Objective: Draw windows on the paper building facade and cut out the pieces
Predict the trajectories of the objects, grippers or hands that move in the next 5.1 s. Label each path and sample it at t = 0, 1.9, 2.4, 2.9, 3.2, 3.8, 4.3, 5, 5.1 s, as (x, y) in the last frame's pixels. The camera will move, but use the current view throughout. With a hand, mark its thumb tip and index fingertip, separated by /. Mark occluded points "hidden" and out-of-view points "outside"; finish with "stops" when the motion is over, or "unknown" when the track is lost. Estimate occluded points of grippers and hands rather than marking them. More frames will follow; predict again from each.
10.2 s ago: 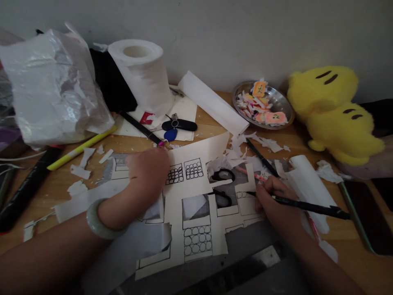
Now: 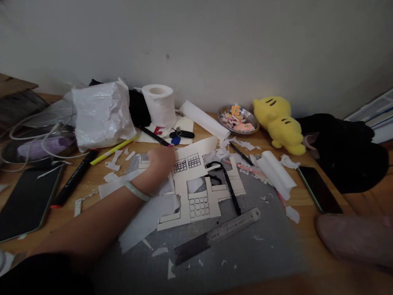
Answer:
black drawing pen: (232, 193) (260, 188) (270, 185) (270, 184) stops

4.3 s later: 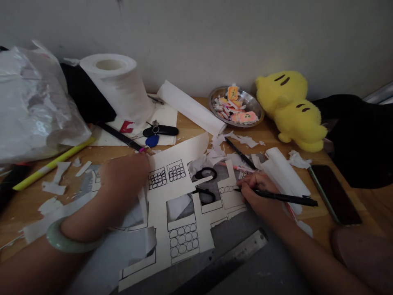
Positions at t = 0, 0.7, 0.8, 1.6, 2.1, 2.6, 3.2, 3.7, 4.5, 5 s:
black drawing pen: (276, 196) (280, 195) (280, 195) (277, 196) (269, 213) (266, 212) (269, 209) (277, 203) (283, 195) (276, 223)
right hand: (245, 185)/(253, 193) (247, 185)/(257, 192) (247, 185)/(257, 192) (244, 181)/(253, 191) (234, 197)/(243, 204) (232, 198)/(241, 206) (236, 196)/(246, 203) (244, 192)/(253, 197) (249, 188)/(258, 194) (236, 199)/(246, 203)

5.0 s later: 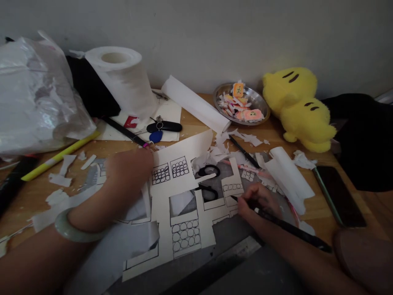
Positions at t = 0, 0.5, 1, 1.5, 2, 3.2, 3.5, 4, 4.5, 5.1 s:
black drawing pen: (280, 223) (271, 216) (268, 216) (271, 216) (272, 217) (275, 211) (272, 212) (276, 211) (276, 211) (282, 207)
right hand: (239, 198)/(249, 202) (235, 193)/(244, 202) (233, 195)/(242, 203) (235, 198)/(246, 205) (237, 194)/(247, 203) (239, 190)/(247, 198) (238, 192)/(247, 201) (240, 194)/(249, 201) (240, 190)/(249, 199) (243, 187)/(255, 197)

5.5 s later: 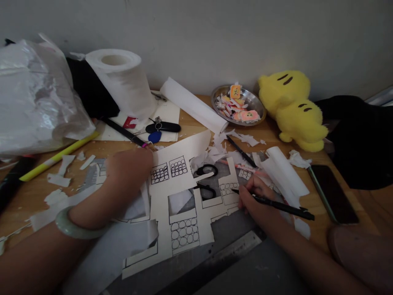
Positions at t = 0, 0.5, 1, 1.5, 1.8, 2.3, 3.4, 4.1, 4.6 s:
black drawing pen: (273, 204) (276, 202) (275, 202) (279, 201) (277, 201) (281, 196) (271, 212) (270, 209) (278, 198)
right hand: (238, 186)/(247, 195) (242, 190)/(251, 196) (241, 185)/(251, 194) (244, 185)/(254, 193) (244, 189)/(252, 195) (248, 190)/(256, 193) (233, 199)/(243, 206) (234, 198)/(244, 203) (245, 194)/(255, 197)

